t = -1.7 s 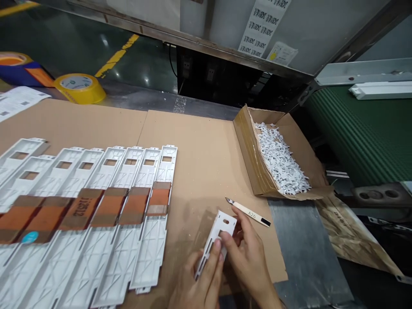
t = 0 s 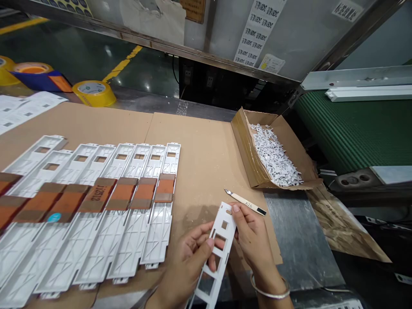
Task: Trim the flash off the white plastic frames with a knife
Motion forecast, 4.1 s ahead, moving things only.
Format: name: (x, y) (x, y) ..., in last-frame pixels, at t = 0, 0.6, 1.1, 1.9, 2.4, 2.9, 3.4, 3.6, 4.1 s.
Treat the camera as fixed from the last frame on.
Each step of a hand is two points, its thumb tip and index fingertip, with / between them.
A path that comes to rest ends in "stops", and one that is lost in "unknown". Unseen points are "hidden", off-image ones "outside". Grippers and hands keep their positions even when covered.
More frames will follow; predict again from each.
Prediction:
white ladder-like plastic frame with many square openings: (213, 264) (215, 260) (215, 258) (226, 281) (232, 296) (237, 299) (234, 300) (230, 296) (231, 297)
left hand: (217, 234)/(220, 222) (218, 230)/(218, 218) (217, 226)/(215, 211) (225, 243)/(220, 224) (233, 258)/(223, 231) (237, 262)/(228, 235) (237, 261)/(226, 235) (232, 256)/(223, 230) (234, 259)/(223, 232)
right hand: (232, 206)/(226, 215) (238, 205)/(230, 198) (240, 219)/(228, 206) (253, 245)/(235, 224) (258, 254)/(240, 233) (257, 249)/(240, 230) (238, 245)/(232, 246) (242, 239)/(228, 236) (247, 242)/(230, 230)

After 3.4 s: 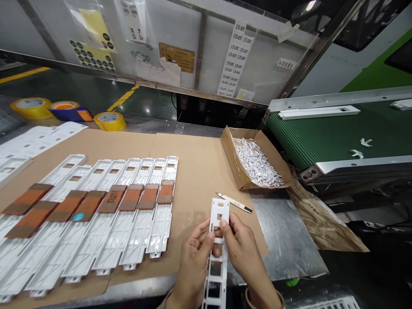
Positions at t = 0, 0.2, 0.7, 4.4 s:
long white plastic frame with one square hole: (319, 112) (319, 112) (319, 112) (205, 141)
left hand: (218, 229)/(213, 219) (215, 227)/(211, 218) (216, 227)/(212, 218) (214, 189)/(210, 182)
right hand: (219, 219)/(217, 224) (223, 216)/(215, 219) (226, 217)/(215, 214) (216, 118)/(224, 92)

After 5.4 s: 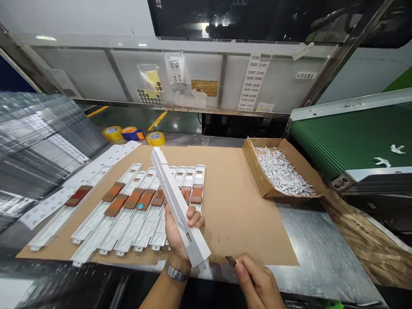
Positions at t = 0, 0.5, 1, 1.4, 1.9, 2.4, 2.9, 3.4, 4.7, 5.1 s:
craft knife with cream handle: (243, 270) (234, 279) (234, 277) (236, 279) (237, 280) (239, 283) (234, 303) (261, 272) (257, 266) (263, 262)
long white plastic frame with one square hole: (178, 206) (183, 211) (184, 211) (185, 211) (186, 212) (190, 212) (192, 205) (180, 204) (179, 206) (180, 207)
left hand: (173, 204)/(184, 195) (177, 209)/(187, 208) (177, 208)/(187, 212) (180, 208)/(188, 220) (182, 207)/(190, 222) (184, 209)/(194, 212) (186, 205)/(201, 196) (203, 213)/(200, 206) (205, 215)/(199, 213) (204, 216)/(200, 212)
right hand: (237, 263)/(237, 281) (223, 270)/(232, 298) (222, 268)/(232, 295) (224, 271)/(233, 298) (225, 272)/(234, 300) (227, 273)/(239, 300) (226, 289)/outside (254, 270)/(249, 247) (247, 263)/(246, 244) (257, 258)/(254, 243)

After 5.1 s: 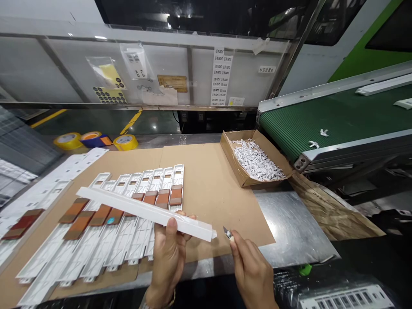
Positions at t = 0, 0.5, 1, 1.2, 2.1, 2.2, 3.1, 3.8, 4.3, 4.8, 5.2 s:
craft knife with cream handle: (237, 248) (261, 240) (259, 230) (230, 248) (227, 268) (227, 268) (229, 266) (224, 275) (235, 264) (228, 252) (228, 252)
long white plastic frame with one square hole: (148, 213) (182, 225) (157, 219) (169, 206) (180, 205) (181, 205) (185, 204) (183, 200) (178, 203) (151, 207) (151, 208)
left hand: (175, 216)/(174, 213) (185, 230)/(192, 228) (142, 222)/(157, 209) (186, 220)/(183, 209) (189, 207)/(186, 206) (190, 206)/(187, 204) (193, 206)/(190, 210) (189, 202)/(190, 199) (187, 204)/(181, 198) (188, 213)/(163, 206) (188, 212)/(160, 207)
right hand: (233, 246)/(231, 232) (244, 235)/(245, 216) (241, 229)/(240, 232) (215, 241)/(211, 237) (217, 259)/(220, 279) (217, 257)/(222, 280) (217, 258)/(226, 281) (215, 269)/(223, 291) (230, 258)/(220, 252) (224, 251)/(220, 239) (223, 250)/(220, 239)

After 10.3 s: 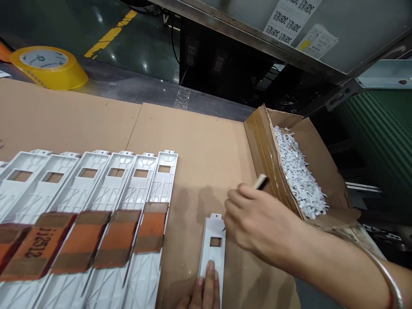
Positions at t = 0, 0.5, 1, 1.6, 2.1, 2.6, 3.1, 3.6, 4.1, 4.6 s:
craft knife with cream handle: (245, 204) (314, 302) (282, 297) (245, 291) (240, 282) (240, 282) (246, 264) (240, 238) (219, 223) (239, 257)
long white plastic frame with one square hole: hidden (213, 291) (229, 295) (206, 297) (207, 293) stops
right hand: (233, 221)/(241, 228) (305, 297)/(294, 281) unknown

